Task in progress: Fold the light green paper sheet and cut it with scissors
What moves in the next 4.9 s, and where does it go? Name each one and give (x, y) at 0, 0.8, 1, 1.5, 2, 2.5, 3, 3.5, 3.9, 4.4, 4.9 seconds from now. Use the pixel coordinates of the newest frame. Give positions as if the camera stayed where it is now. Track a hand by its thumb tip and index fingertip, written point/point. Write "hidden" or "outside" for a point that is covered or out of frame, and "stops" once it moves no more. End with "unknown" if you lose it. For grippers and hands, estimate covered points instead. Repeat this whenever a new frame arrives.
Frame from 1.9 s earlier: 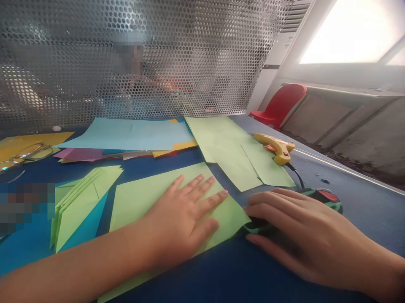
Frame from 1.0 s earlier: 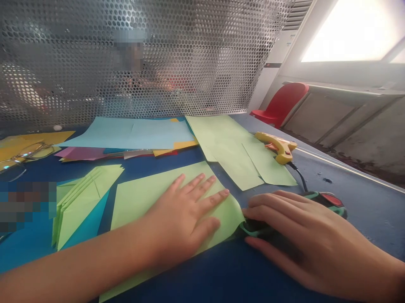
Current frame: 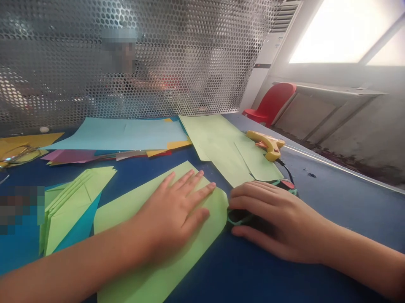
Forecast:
green and black utility knife: (258, 205) (263, 209) (262, 209) (261, 212) (261, 215) (255, 218) (254, 224) (261, 217) (253, 233) (247, 231) (247, 235)
right hand: (233, 223)/(229, 214) (241, 231)/(231, 215) (240, 233)/(227, 215) (239, 235)/(226, 216) (237, 238)/(226, 219) (231, 242)/(222, 222) (229, 249)/(220, 228) (233, 237)/(225, 222) (217, 255)/(214, 239) (217, 255)/(213, 241) (212, 262)/(210, 243)

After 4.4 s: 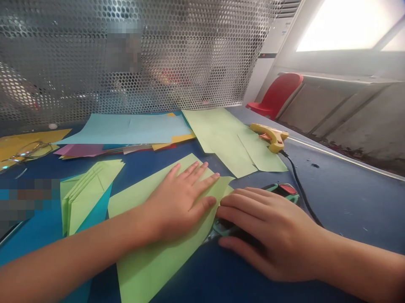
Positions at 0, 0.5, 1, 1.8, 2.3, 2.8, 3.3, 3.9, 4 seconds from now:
green and black utility knife: (251, 214) (250, 217) (248, 219) (244, 223) (240, 226) (236, 231) (233, 233) (228, 240) (227, 241)
right hand: (223, 234)/(219, 224) (219, 239)/(216, 225) (215, 238)/(213, 226) (211, 244)/(209, 231) (206, 246)/(204, 234) (202, 249)/(201, 236) (197, 253)/(199, 242) (193, 262)/(192, 244) (194, 264)/(193, 245)

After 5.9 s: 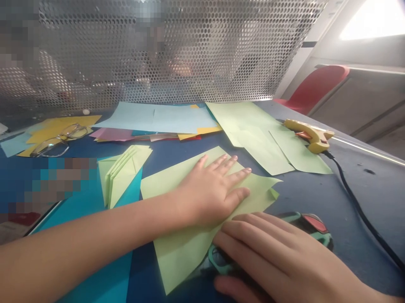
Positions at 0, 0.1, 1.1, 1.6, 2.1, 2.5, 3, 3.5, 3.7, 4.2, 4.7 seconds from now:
folded light green paper sheet: hidden (199, 210) (201, 210) (202, 210) (201, 210) (201, 210) (197, 211) (196, 208) (196, 206) (202, 207) (212, 201)
green and black utility knife: (261, 247) (260, 248) (259, 252) (257, 252) (258, 255) (256, 256) (291, 197) (319, 149) (328, 133) (305, 136) (286, 144)
right hand: (222, 268)/(215, 252) (225, 272)/(215, 253) (226, 281)/(214, 255) (222, 281)/(213, 253) (230, 287)/(213, 253) (212, 279)/(207, 251) unknown

